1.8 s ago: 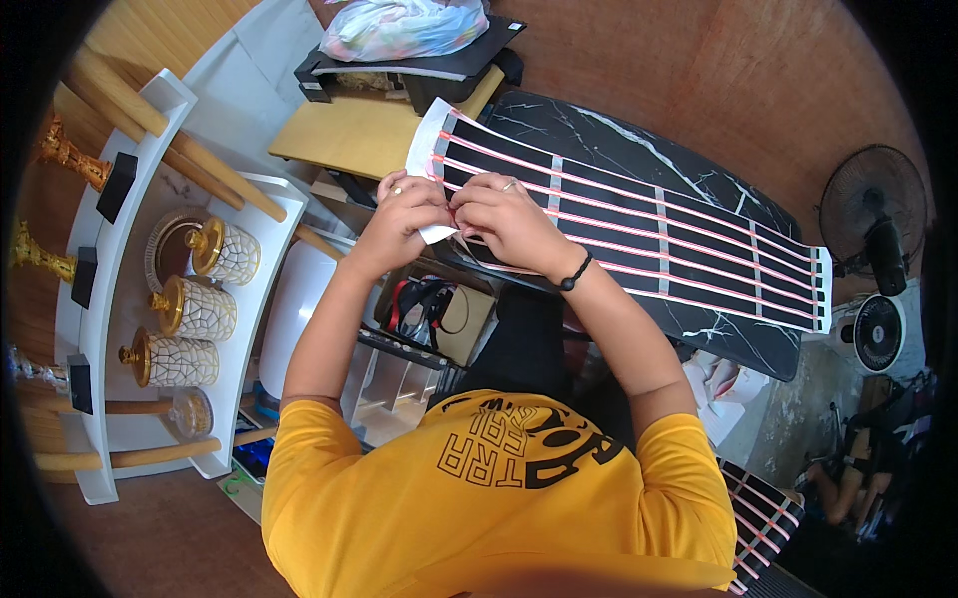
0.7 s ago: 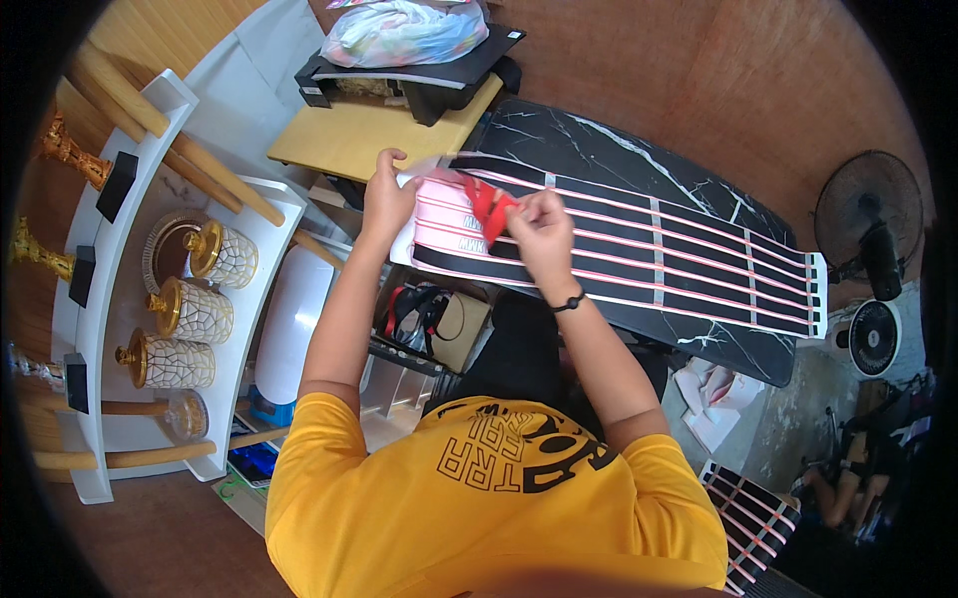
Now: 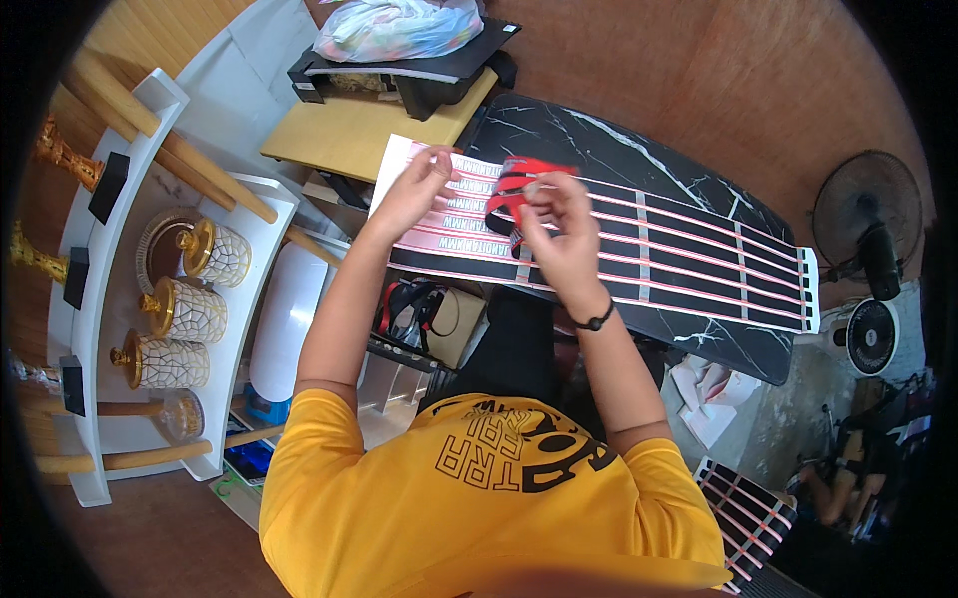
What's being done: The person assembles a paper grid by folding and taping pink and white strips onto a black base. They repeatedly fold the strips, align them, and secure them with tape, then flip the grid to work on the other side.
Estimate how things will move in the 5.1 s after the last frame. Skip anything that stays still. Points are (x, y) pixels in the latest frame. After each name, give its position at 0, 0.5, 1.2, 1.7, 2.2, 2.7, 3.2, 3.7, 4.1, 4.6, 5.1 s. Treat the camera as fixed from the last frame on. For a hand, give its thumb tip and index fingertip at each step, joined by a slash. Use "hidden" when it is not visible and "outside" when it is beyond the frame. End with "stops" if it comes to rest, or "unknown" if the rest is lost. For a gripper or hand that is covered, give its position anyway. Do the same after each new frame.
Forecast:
long paper sheet with black lanyard straps: (606, 245) (598, 242) (595, 241) (595, 242) (592, 243) (591, 243) (599, 247) (611, 227) (620, 241) (586, 240) (581, 239)
strip of translucent tape: hidden (406, 200) (406, 197) (410, 195) (411, 189) (409, 184) (348, 161) (372, 168) (385, 200) (406, 202) (348, 154)
left hand: (444, 151)/(451, 153) (399, 200)/(412, 194) (392, 235)/(385, 197) (393, 228)/(391, 194) (383, 197)/(387, 164) (402, 221)/(393, 189) (313, 155)/(302, 128) (354, 174)/(350, 163) (367, 202)/(366, 188) (383, 206)/(380, 189) (298, 136)/(288, 123)
right hand: (523, 210)/(538, 175) (501, 230)/(480, 218) (420, 250)/(431, 246) (424, 250)/(433, 245) (426, 251)/(432, 244) (423, 226)/(432, 222) (426, 241)/(425, 234) (410, 208)/(414, 202) (424, 209)/(421, 197) (423, 209)/(434, 210) (428, 208)/(439, 206)

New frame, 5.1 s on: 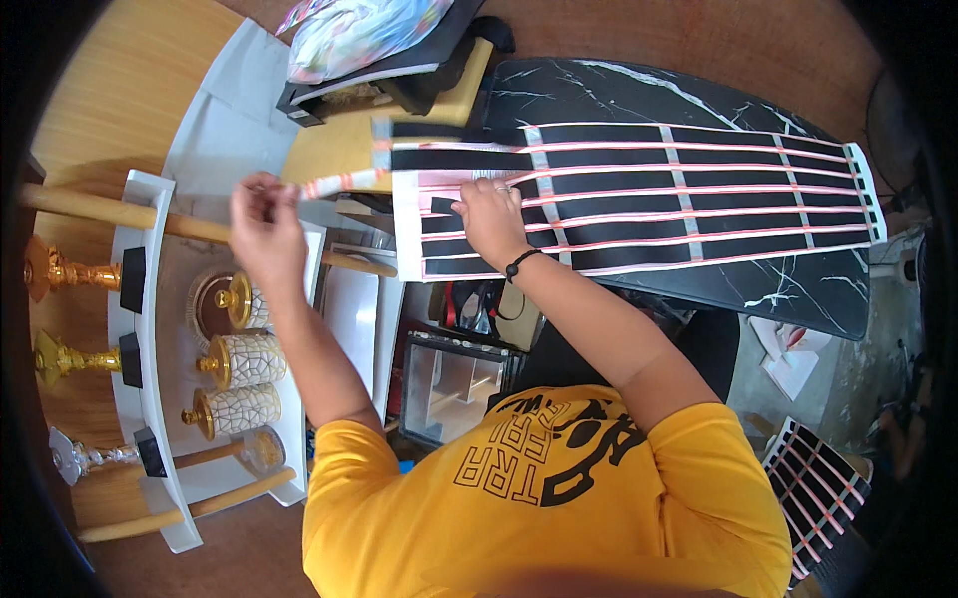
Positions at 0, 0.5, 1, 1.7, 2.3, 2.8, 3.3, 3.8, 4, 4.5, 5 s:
long paper sheet with black lanyard straps: (629, 200) (629, 196) (628, 194) (622, 187) (622, 186) (645, 187) (595, 184) (595, 184) (595, 184) (647, 185) (679, 193)
strip of translucent tape: (344, 182) (397, 202) (411, 222) (368, 183) (310, 170) (418, 343) (461, 478) (479, 495) hidden hidden hidden
left hand: (287, 182)/(272, 174) (366, 207)/(365, 182) (380, 221)/(382, 197) (335, 178)/(332, 161) (267, 166)/(253, 157) (398, 357)/(382, 343) (437, 491)/(437, 491) (448, 510)/(447, 513) (435, 485)/(431, 484) (522, 179)/(514, 162) (571, 161)/(540, 140)
right hand: (455, 205)/(466, 200) (453, 204)/(458, 180) (443, 195)/(448, 192) (449, 190)/(453, 167) (450, 200)/(445, 195) (447, 177)/(447, 159) (617, 137)/(627, 111) (651, 173)/(661, 150) (638, 177)/(641, 164) (589, 210)/(585, 172) (615, 226)/(611, 186)

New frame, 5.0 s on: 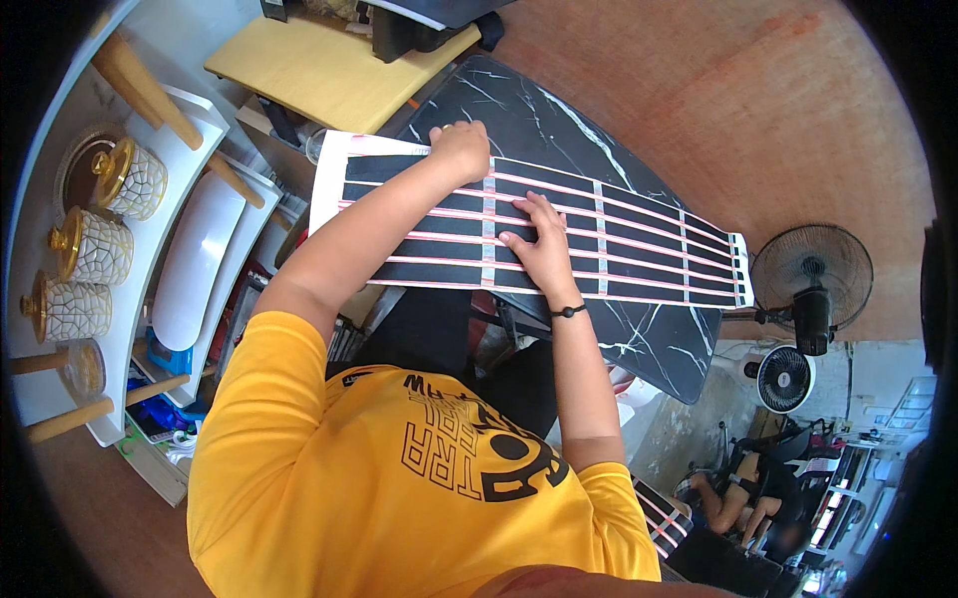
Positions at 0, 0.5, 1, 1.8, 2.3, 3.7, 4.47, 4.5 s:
left hand: (488, 167)/(470, 137) (491, 172)/(475, 160) (483, 171)/(475, 166) (486, 165)/(480, 172) (484, 181)/(479, 174) (486, 175)/(482, 173) (486, 184)/(482, 179) (486, 185)/(481, 182)
right hand: (503, 240)/(516, 204) (508, 201)/(514, 179) (509, 181)/(510, 161) (502, 192)/(517, 165) (516, 180)/(514, 162) (485, 185)/(498, 183) stops

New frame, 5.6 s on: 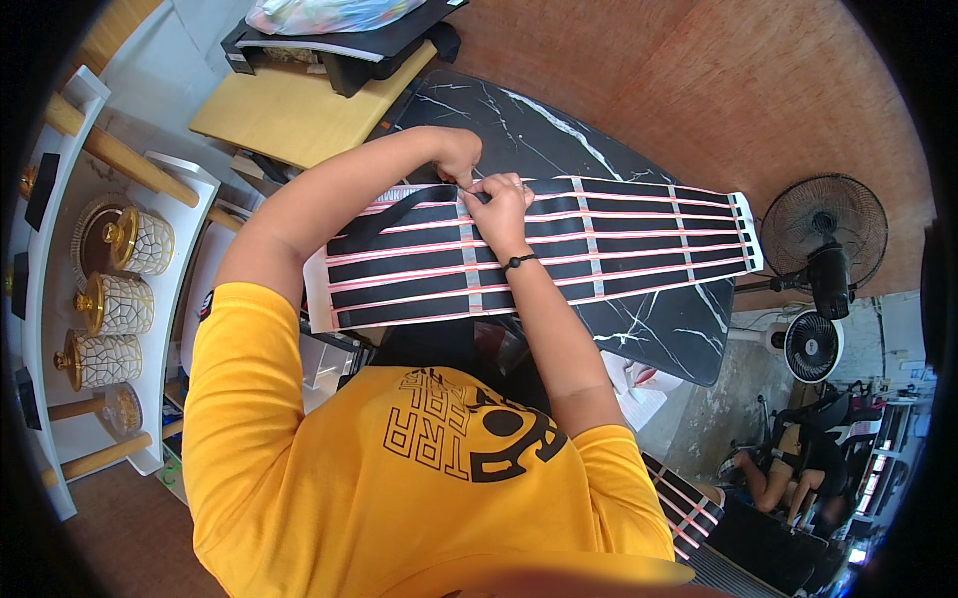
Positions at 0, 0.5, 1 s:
left hand: (460, 189)/(454, 180) (471, 160)/(462, 156) (446, 195)/(446, 181)
right hand: (464, 197)/(472, 194) (480, 185)/(479, 182) (460, 223)/(488, 206)

